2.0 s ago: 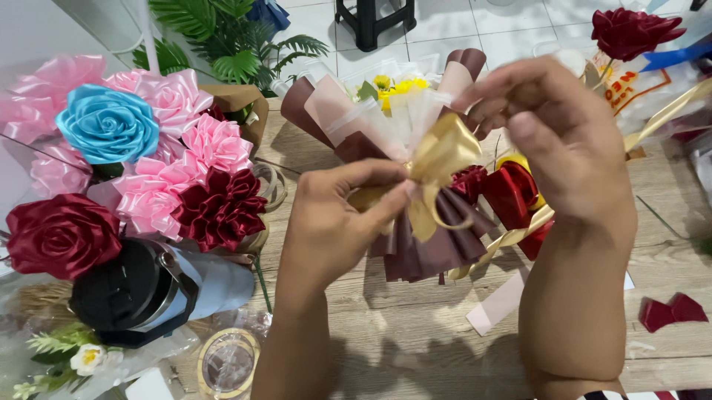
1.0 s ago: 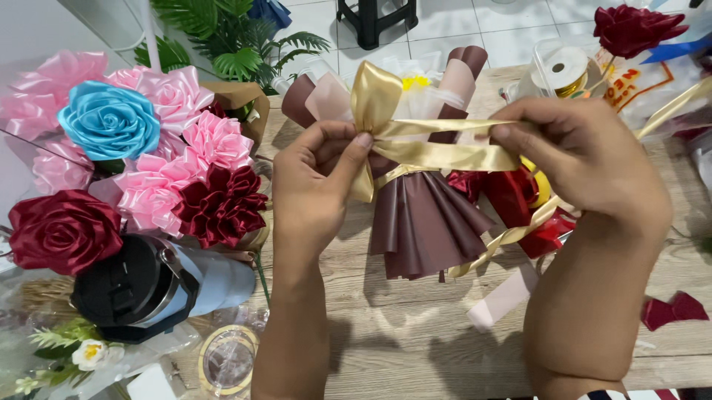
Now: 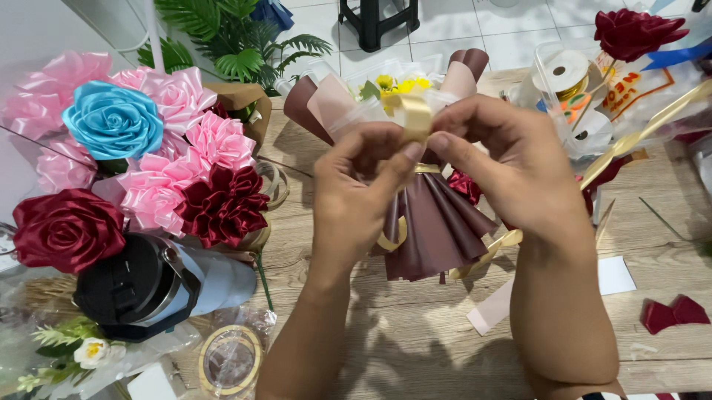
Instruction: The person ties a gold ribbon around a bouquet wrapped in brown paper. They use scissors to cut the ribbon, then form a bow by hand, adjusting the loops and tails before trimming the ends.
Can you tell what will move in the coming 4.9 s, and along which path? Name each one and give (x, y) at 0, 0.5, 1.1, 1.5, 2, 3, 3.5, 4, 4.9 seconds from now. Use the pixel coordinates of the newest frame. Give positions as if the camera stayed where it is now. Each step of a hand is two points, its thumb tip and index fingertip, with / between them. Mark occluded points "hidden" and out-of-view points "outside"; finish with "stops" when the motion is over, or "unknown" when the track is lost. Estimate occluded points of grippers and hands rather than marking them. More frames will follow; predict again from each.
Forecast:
gold ribbon bow: (413, 124) (407, 177) (406, 170) (393, 177) (393, 236) (442, 149) (444, 148) (556, 239) (416, 311)
gold-handled scissors: hidden hidden (577, 269) (577, 269) (577, 269) (577, 269) (577, 269) (577, 269) (594, 250)
left hand: (420, 150)/(414, 139) (410, 146)/(403, 145) (408, 139)/(402, 131) (399, 138)/(388, 123) (434, 160)/(403, 125) (437, 167)/(433, 159) (445, 165)/(421, 147) (549, 276)/(536, 267) (531, 261)/(525, 256)
right hand: (434, 140)/(434, 131) (419, 171)/(415, 170) (409, 147)/(414, 144) (409, 157)/(414, 137) (434, 145)/(441, 142) (454, 153)/(459, 131) (448, 144)/(455, 147) (550, 194)/(548, 197) (560, 274)/(581, 276)

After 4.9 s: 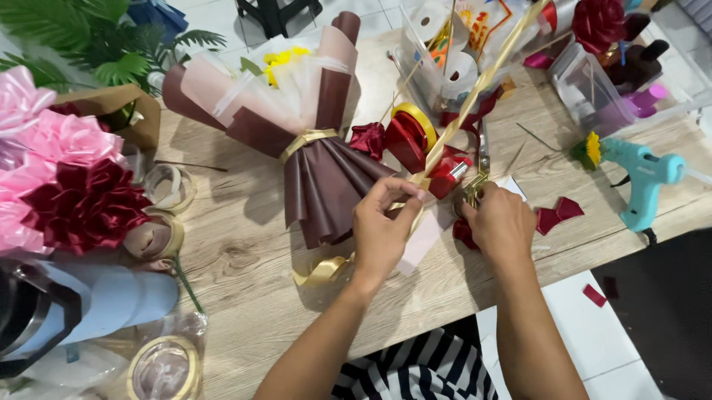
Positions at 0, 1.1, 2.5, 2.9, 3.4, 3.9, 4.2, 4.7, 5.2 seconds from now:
gold ribbon bow: (332, 268) (280, 254) (264, 241) stops
gold-handled scissors: (481, 176) (336, 163) (332, 205) stops
left hand: (422, 194)/(416, 191) (253, 161)/(240, 167) (256, 187)/(228, 183) (255, 186)/(226, 183) (254, 185)/(225, 181) (250, 185)/(221, 184) (250, 185)/(220, 185) (255, 186)/(225, 181) (249, 186)/(217, 184)
right hand: (464, 205)/(482, 203) (366, 227)/(381, 216) (356, 251)/(375, 242) (359, 251)/(383, 238) (353, 252)/(377, 243) (357, 254)/(379, 240) stops

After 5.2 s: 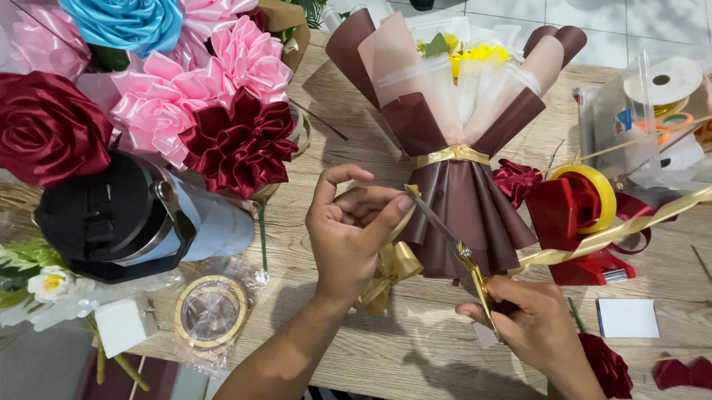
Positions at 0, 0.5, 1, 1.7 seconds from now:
left hand: (405, 201)/(371, 181) (411, 204)/(376, 182) (410, 203)/(376, 182) (418, 208)/(385, 183)
right hand: (460, 311)/(487, 310) (463, 310)/(490, 312) (465, 311)/(486, 309) (461, 313)/(495, 323)

